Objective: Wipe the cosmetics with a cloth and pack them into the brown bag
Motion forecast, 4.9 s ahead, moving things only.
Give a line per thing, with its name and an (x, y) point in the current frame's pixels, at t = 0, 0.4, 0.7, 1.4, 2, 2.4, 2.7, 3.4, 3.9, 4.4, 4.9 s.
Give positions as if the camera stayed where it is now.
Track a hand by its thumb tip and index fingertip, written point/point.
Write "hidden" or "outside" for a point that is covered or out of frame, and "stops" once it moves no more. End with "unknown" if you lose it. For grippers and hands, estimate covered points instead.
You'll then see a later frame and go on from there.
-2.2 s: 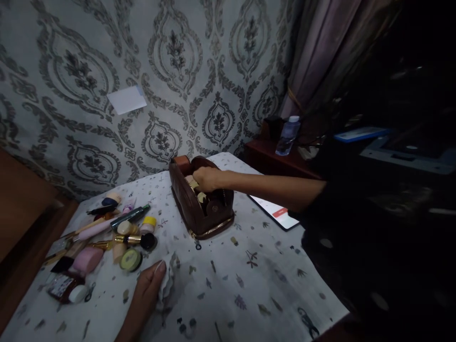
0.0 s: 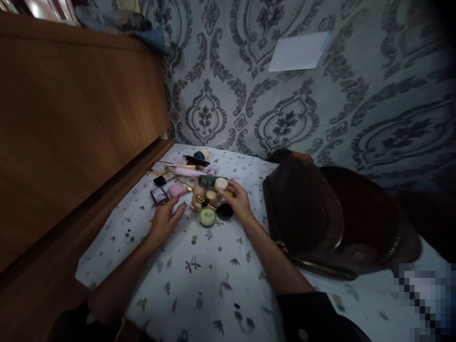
white cloth: (181, 204) (182, 202) (184, 204) (187, 205) (189, 207) (186, 206) (215, 230) (205, 223) (209, 236) (207, 243) (200, 231)
small yellow-lidded jar: hidden (229, 193) (230, 196) (231, 193) (240, 192) (227, 212) (227, 226) (215, 234) (216, 235) (213, 238) (210, 242)
left hand: (184, 205)/(184, 208) (184, 205)/(186, 206) (186, 207)/(185, 210) (187, 208)/(184, 214) (189, 210)/(188, 215) (186, 206)/(188, 193) (216, 242)/(223, 219) (206, 225)/(213, 218) (220, 249)/(215, 222) (208, 235)/(210, 235) (206, 224)/(205, 232)
right hand: (218, 189)/(220, 182) (222, 194)/(221, 186) (223, 199)/(222, 190) (232, 173)/(229, 177) (241, 178)/(232, 184) (231, 211)/(227, 200) (216, 237)/(223, 219) (207, 248)/(216, 228) (220, 250)/(219, 238) (217, 257)/(206, 242) (209, 250)/(210, 238)

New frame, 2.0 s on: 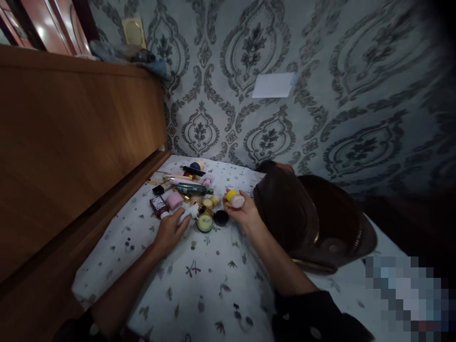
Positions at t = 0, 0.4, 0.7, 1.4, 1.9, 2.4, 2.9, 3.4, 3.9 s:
white cloth: (189, 213) (187, 211) (215, 232) (205, 227) (209, 239) (207, 246) (201, 235) (210, 243) (206, 243)
small yellow-lidded jar: (234, 199) (225, 216) (225, 230) (215, 237) (216, 239) (213, 242) (211, 245) (220, 242) (221, 240)
left hand: (189, 216)/(188, 221) (188, 212)/(189, 199) (216, 242)/(221, 222) (206, 228)/(212, 222) (219, 250)/(214, 226) (209, 238)/(210, 238) (206, 228)/(205, 236) (206, 248)/(218, 228) (207, 244)/(216, 228)
right hand: (235, 186)/(227, 192) (228, 215)/(224, 206) (215, 239)/(221, 223) (208, 249)/(215, 232) (220, 252)/(218, 240) (217, 259)/(207, 245) (209, 253)/(210, 241) (216, 250)/(220, 242) (212, 251)/(219, 242)

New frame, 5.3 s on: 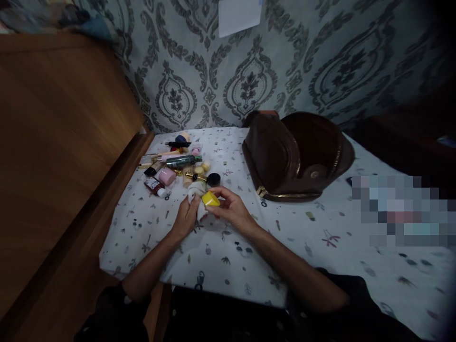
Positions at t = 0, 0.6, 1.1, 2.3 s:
left hand: (199, 193)/(207, 199) (203, 195)/(206, 198) (200, 190)/(208, 209) (193, 185)/(207, 203)

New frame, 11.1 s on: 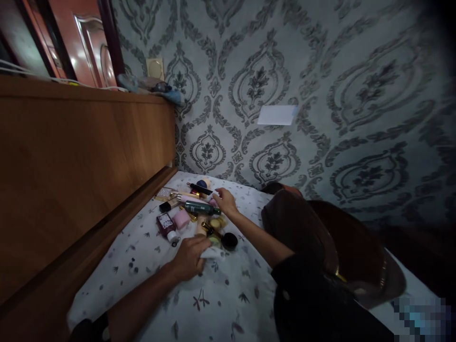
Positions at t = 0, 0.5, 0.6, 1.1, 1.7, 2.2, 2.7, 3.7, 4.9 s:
white cloth: (212, 253) (210, 252) (210, 252) (211, 252) (214, 254) (216, 254) (217, 256) (214, 254) (224, 267)
long black cosmetic stick: (200, 189) (200, 187) (201, 184) (191, 196) (177, 201) stops
glittery rectangular gold case: hidden hidden hidden hidden hidden hidden hidden (163, 177) (188, 234)
left hand: (201, 258)/(206, 257) (201, 255)/(205, 255) (200, 255)/(205, 255) (201, 253)/(205, 254) (201, 256)/(206, 255) (201, 258)/(208, 254) (205, 260)/(210, 254) (206, 259)/(210, 254) (208, 270)/(215, 263)
right hand: (214, 195)/(214, 191) (207, 186)/(207, 187) (207, 186)/(207, 188) (198, 195)/(198, 193) (203, 183)/(205, 178) (199, 184)/(202, 180) (180, 193)/(180, 189) (159, 184)/(163, 172) (182, 201)/(179, 201)

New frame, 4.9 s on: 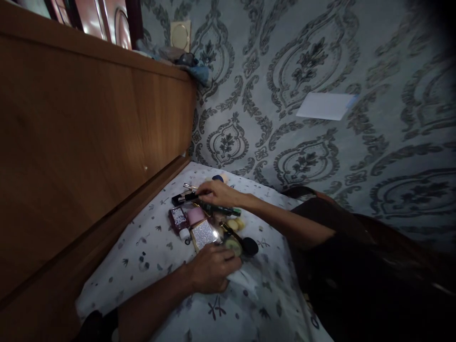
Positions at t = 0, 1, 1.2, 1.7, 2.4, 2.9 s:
white cloth: (244, 276) (238, 271) (232, 258) (229, 232) (259, 265) (270, 273)
round pink compact: hidden (201, 173) (232, 181) (264, 263) (266, 286) (268, 286)
left hand: (225, 276)/(232, 270) (225, 273)/(233, 271) (223, 262)/(225, 263) (235, 245)/(233, 229) (258, 270)/(272, 260) (263, 278)/(275, 261)
right hand: (200, 197)/(195, 196) (201, 165)/(204, 162) (242, 173)/(233, 177) (285, 255)/(264, 254) (291, 268)/(259, 273) (289, 266)/(252, 265)

